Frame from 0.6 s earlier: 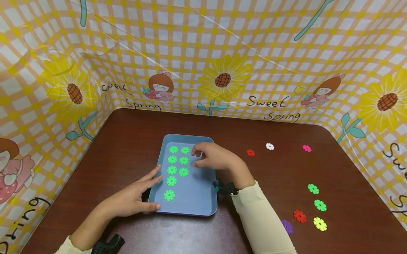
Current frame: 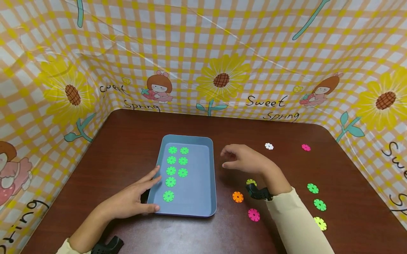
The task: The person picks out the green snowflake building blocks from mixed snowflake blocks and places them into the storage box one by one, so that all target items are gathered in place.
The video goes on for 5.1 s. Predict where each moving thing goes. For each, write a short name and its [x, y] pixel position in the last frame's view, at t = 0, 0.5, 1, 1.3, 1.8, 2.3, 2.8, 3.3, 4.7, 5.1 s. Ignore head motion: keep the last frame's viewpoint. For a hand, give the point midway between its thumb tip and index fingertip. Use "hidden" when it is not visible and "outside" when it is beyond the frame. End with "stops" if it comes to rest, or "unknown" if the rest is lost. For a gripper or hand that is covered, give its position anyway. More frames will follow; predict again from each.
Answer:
green snowflake block: [313, 188] [313, 188] [313, 188] [313, 188] [313, 188] [313, 187] [312, 186] [308, 184] [280, 176] [270, 173]
right hand: [232, 161] [269, 169] [298, 176] [314, 179] [320, 184] [317, 186] [317, 187] [313, 184] [287, 177] [276, 175]

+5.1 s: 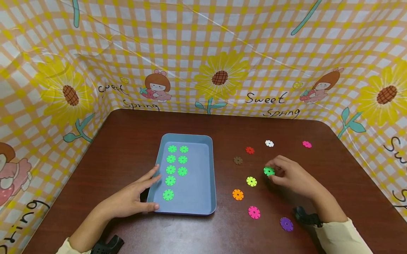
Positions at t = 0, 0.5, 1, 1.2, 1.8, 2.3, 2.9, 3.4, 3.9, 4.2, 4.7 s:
green snowflake block: [269, 171] [255, 167] [239, 163] [233, 163] [211, 159] [195, 159] [184, 163] [179, 169] [182, 177] [183, 180] [183, 181]
right hand: [276, 172] [263, 169] [249, 166] [243, 165] [221, 161] [205, 160] [194, 164] [190, 170] [193, 177] [195, 181] [193, 181]

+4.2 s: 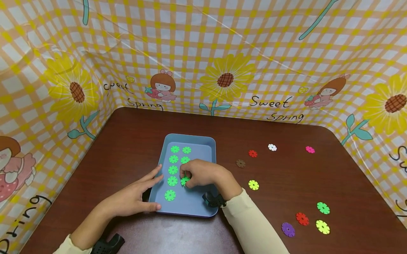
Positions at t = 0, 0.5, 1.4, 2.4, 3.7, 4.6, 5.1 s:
right hand: [197, 182] [196, 182] [196, 182] [215, 167] [300, 186] [328, 203] [329, 206]

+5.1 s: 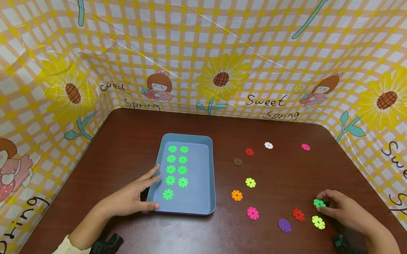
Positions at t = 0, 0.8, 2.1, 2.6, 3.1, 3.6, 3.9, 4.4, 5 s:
green snowflake block: [319, 204] [319, 202] [289, 185] [270, 181] [251, 178] [234, 178] [223, 177] [210, 177] [195, 184]
right hand: [324, 202] [323, 200] [295, 185] [276, 183] [259, 180] [243, 180] [231, 178] [219, 179] [204, 186]

